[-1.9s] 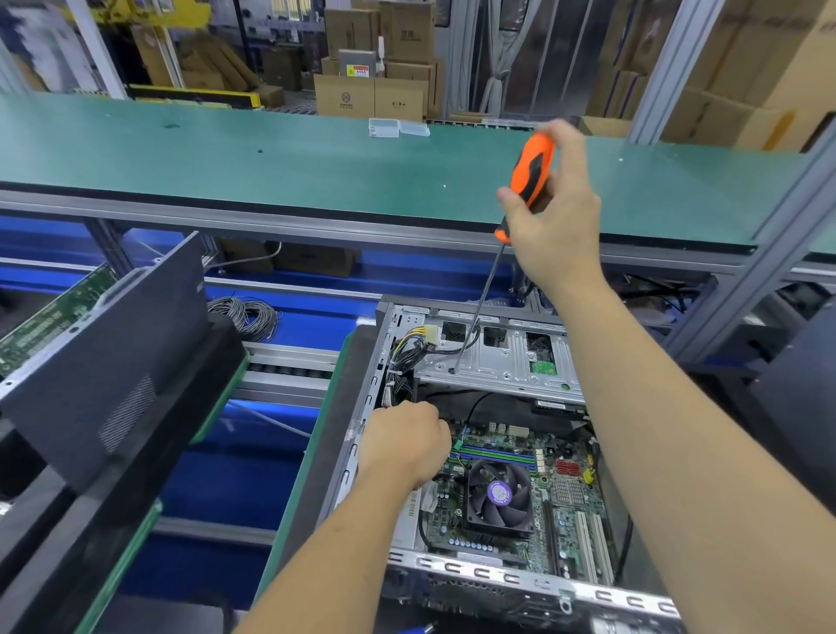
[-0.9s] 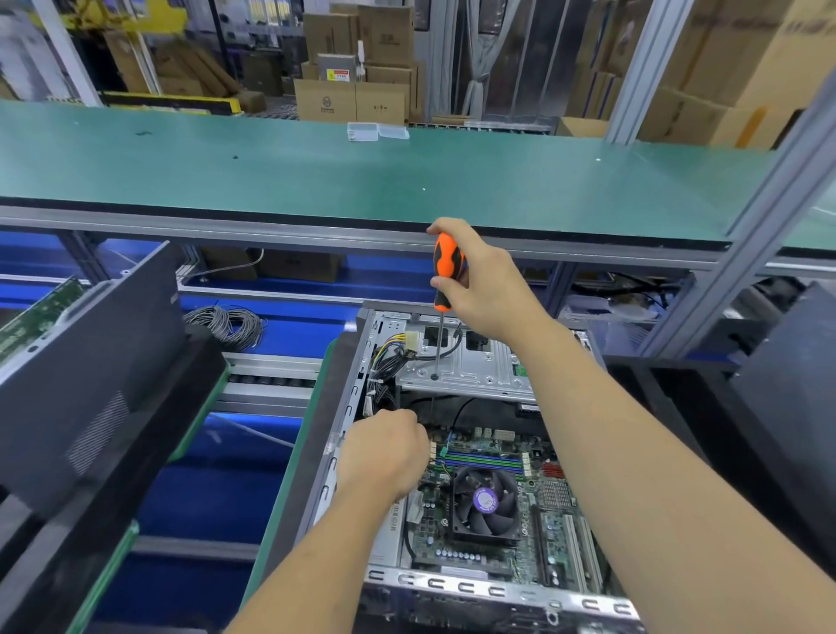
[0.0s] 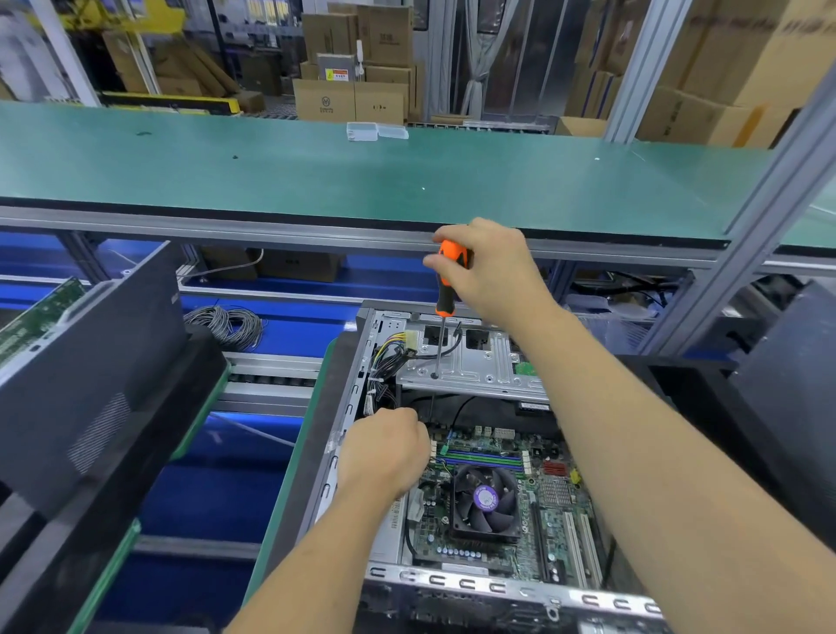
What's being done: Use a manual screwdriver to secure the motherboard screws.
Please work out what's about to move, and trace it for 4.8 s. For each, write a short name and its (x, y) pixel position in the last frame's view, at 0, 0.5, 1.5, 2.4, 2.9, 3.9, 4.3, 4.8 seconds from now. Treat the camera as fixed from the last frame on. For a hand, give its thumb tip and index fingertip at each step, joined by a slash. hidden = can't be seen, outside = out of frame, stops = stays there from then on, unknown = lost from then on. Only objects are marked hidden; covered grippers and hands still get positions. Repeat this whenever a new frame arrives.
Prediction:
left hand: (409, 418)/(404, 445) (409, 418)/(405, 445) (412, 418)/(406, 446) (413, 418)/(408, 446) (413, 418)/(407, 445) (415, 423)/(406, 446) (415, 423)/(406, 447) (456, 475)/(463, 472)
right hand: (429, 255)/(434, 240) (441, 261)/(437, 239) (425, 276)/(445, 264) (427, 262)/(454, 266) (433, 270)/(439, 271) (426, 267)/(455, 269) (431, 282)/(451, 279) (434, 277)/(447, 265)

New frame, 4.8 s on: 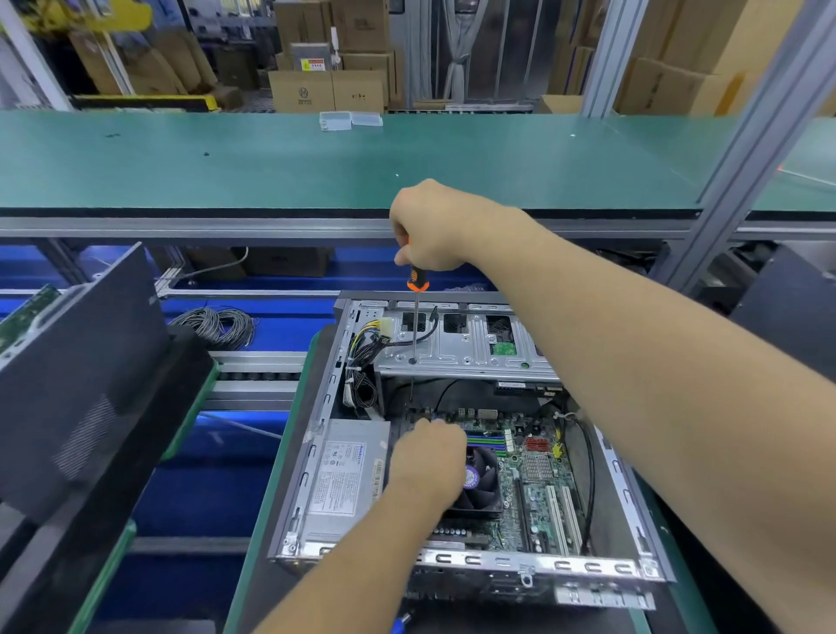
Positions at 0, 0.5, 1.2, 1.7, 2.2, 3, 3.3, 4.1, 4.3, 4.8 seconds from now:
long screwdriver with orange and black handle: (418, 285) (416, 291) (433, 266) (445, 252) (438, 252) (436, 251) (428, 156) (428, 309) (429, 304) (417, 317)
left hand: (437, 455)/(444, 452) (467, 450)/(466, 462) (420, 407)/(396, 409) (419, 397)/(399, 399) (413, 409)/(413, 411) (343, 389)/(357, 394) (348, 388)/(366, 403) (435, 482)/(439, 472) (434, 474)/(440, 460) (439, 473)/(437, 443)
right hand: (399, 261)/(411, 249) (397, 267)/(409, 254) (415, 236)/(436, 235) (428, 212)/(449, 215) (421, 214)/(445, 215) (408, 208)/(426, 182) (399, 22)/(434, 54) (402, 254)/(419, 241) (399, 249)/(415, 234) (394, 264)/(410, 251)

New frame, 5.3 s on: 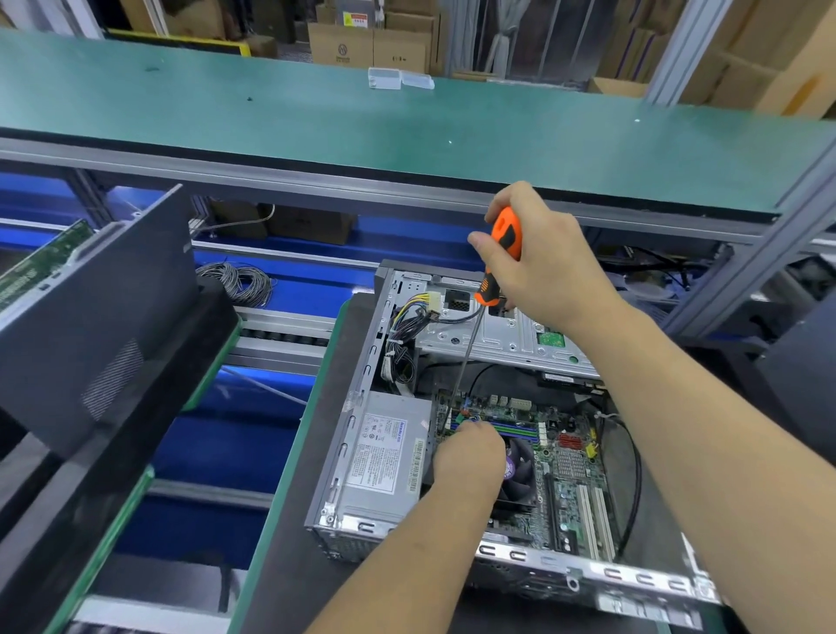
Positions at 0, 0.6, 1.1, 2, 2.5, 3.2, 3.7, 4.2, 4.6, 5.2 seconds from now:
right hand: (472, 234)/(491, 223) (479, 233)/(496, 220) (470, 233)/(497, 220) (468, 217)/(495, 214) (461, 229)/(483, 225) (468, 229)/(489, 227) (473, 231)/(493, 228) (480, 225)/(500, 224) stops

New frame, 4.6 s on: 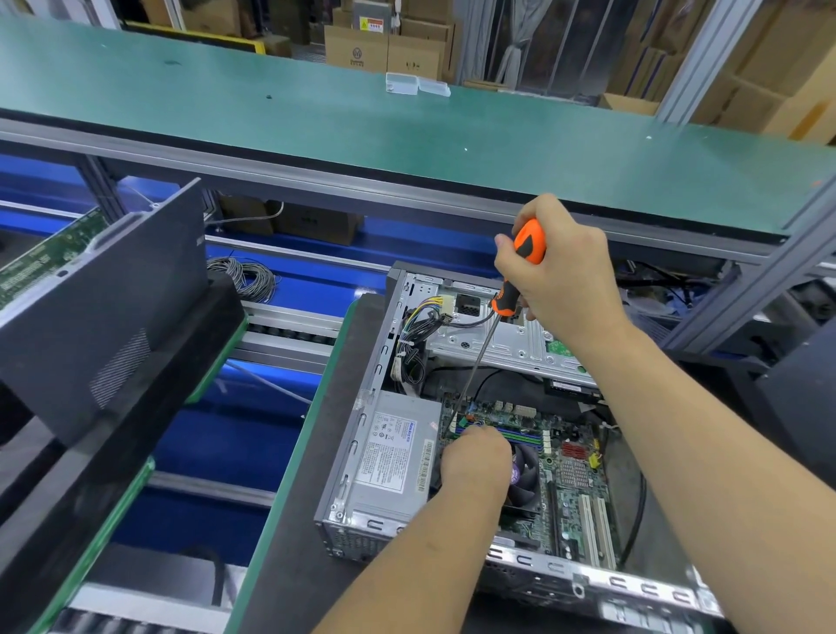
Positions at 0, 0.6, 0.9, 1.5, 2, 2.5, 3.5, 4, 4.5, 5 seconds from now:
long screwdriver with orange and black handle: (502, 307) (507, 307) (506, 308) (519, 301) (496, 303) (503, 306) (492, 308) (498, 308) (482, 306) (482, 305)
left hand: (479, 467)/(475, 426) (478, 466)/(474, 427) (478, 463)/(475, 427) (480, 469)/(475, 428) (476, 468)/(473, 430) (477, 462)/(471, 427) (476, 450)/(484, 437) (471, 389)/(475, 378) (471, 370)/(453, 388) (469, 371)/(449, 390)
right hand: (498, 237)/(519, 235) (504, 236)/(525, 233) (503, 236)/(523, 232) (514, 240)/(538, 234) (487, 258)/(499, 253) (496, 274)/(512, 251) (482, 283)/(514, 214) (498, 279)/(546, 196) (476, 271)/(506, 198) (476, 273)/(506, 202)

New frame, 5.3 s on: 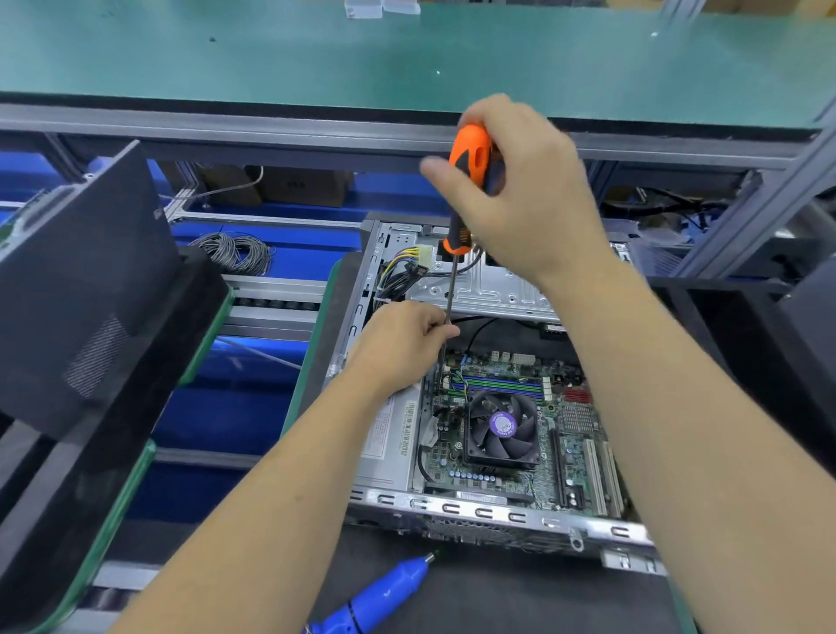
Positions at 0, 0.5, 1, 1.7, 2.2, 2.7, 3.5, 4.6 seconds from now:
long screwdriver with orange and black handle: (456, 247) (454, 246) (464, 245) (460, 245) (466, 239) (481, 210) (673, 84) (650, 240)
left hand: (452, 323)/(436, 345) (447, 316)/(436, 343) (455, 318)/(436, 342) (433, 317)/(458, 306) (524, 416)/(542, 405) (482, 400)/(505, 394) (465, 380)/(484, 378) (486, 383)/(499, 362)
right hand: (430, 166)/(462, 142) (411, 186)/(466, 180) (417, 200)/(484, 187) (434, 197)/(434, 176) (445, 200)/(441, 139) (462, 158)/(462, 86) outside (627, 180)/(663, 128)

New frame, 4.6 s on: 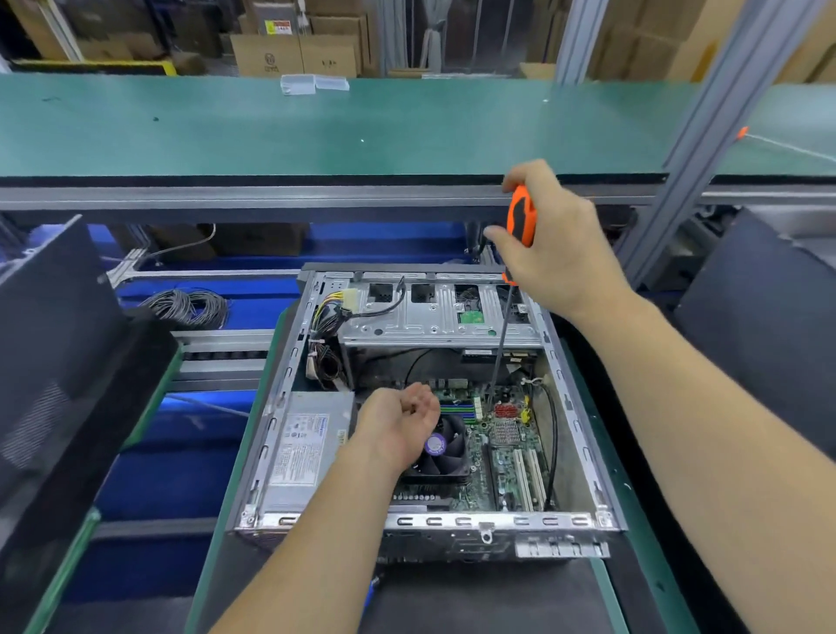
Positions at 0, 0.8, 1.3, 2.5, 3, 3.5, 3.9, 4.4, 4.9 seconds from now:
long screwdriver with orange and black handle: (512, 276) (525, 294) (501, 295) (515, 294) (517, 297) (525, 292) (509, 286) (514, 284) (530, 266)
left hand: (416, 408)/(427, 388) (418, 405)/(433, 393) (452, 364)/(464, 348) (522, 312)/(526, 306) (521, 316)/(517, 336) (522, 323)/(509, 338) (527, 288)/(526, 296) (470, 375)/(472, 373) (446, 402)/(459, 401)
right hand: (487, 231)/(505, 193) (504, 211)/(541, 222) (495, 265)/(486, 251) (498, 242)/(515, 240) (486, 231)/(538, 239) (502, 238)/(547, 244) (487, 245)/(515, 246) (507, 255)/(503, 205) (514, 223)/(528, 147)

